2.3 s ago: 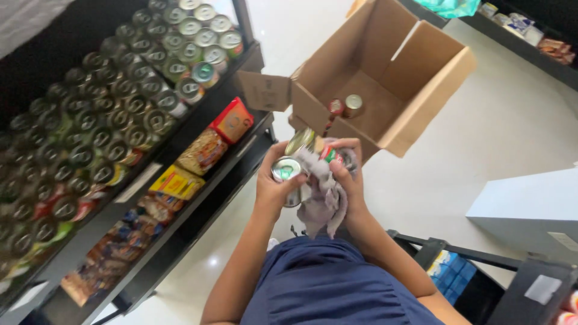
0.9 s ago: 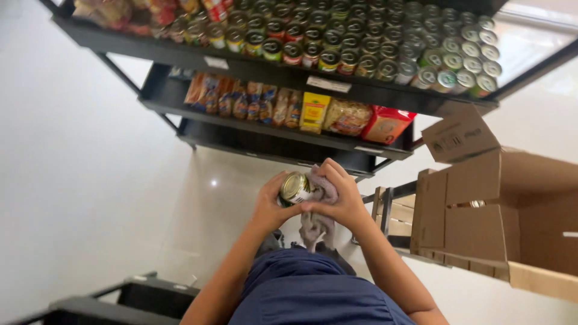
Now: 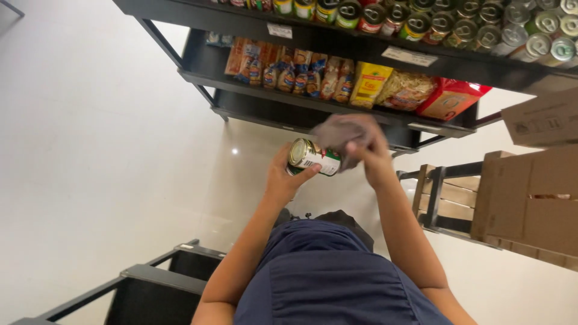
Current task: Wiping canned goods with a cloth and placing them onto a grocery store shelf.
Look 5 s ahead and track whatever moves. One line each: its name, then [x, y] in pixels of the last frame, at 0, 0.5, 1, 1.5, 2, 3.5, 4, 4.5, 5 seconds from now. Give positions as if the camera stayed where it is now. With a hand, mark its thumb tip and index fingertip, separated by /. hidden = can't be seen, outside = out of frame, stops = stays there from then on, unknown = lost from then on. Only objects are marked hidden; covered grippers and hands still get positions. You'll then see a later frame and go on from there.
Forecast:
gray-purple cloth: [341, 137] [290, 129] [290, 77] [301, 76] [293, 11] [319, 12] [260, 75] [209, 114] [280, 147]
green-label 555 tuna can: [314, 157] [252, 121] [270, 96] [274, 46] [262, 11] outside stops
white-label can with green-tinted lid: [294, 168] [268, 151] [242, 135] [249, 96] [254, 61] [265, 34] [259, 65] [253, 98] [247, 133]
left hand: [318, 166]/[309, 149] [259, 139]/[239, 107] [259, 105]/[263, 95] [264, 57]/[263, 31] [255, 21]/[256, 8] outside [239, 27]/[268, 33] [197, 88]/[233, 89] [216, 106]/[233, 108]
right hand: [343, 140]/[347, 119] [294, 108]/[287, 107] [276, 86]/[281, 67] [274, 29]/[283, 21] outside outside [254, 47]/[263, 50] [206, 124]/[201, 112] [272, 113]/[263, 117]

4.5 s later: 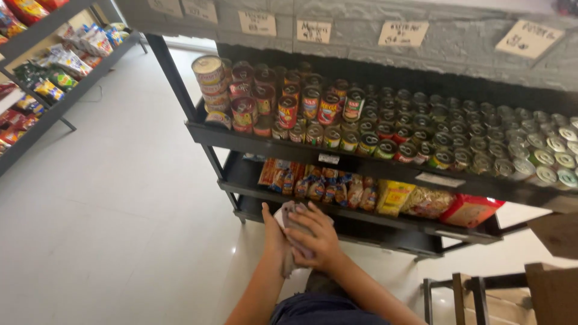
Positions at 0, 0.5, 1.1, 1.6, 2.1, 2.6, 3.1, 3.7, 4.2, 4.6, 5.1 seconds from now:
gray-purple cloth: [294, 233] [338, 260] [348, 227] [387, 169] [367, 139] [374, 147] [355, 163] [396, 238] [573, 317] outside outside
white-label can with green-tinted lid: [319, 214] [318, 248] [342, 198] [333, 128] [331, 118] [351, 111] [357, 101] [353, 113] hidden hidden hidden
left hand: [265, 205]/[297, 205] [313, 229]/[320, 228] [351, 202]/[341, 181] [340, 125]/[329, 112] [329, 124]/[340, 102] [339, 111]/[361, 95] [343, 121]/[354, 95] [390, 219]/[392, 210] [554, 287]/[557, 279] outside outside
right hand: [291, 243]/[287, 231] [329, 226]/[319, 229] [343, 220]/[354, 194] [384, 145]/[380, 126] [364, 112]/[360, 89] [368, 118]/[377, 97] [338, 138]/[343, 130] [421, 224]/[422, 221] outside outside outside

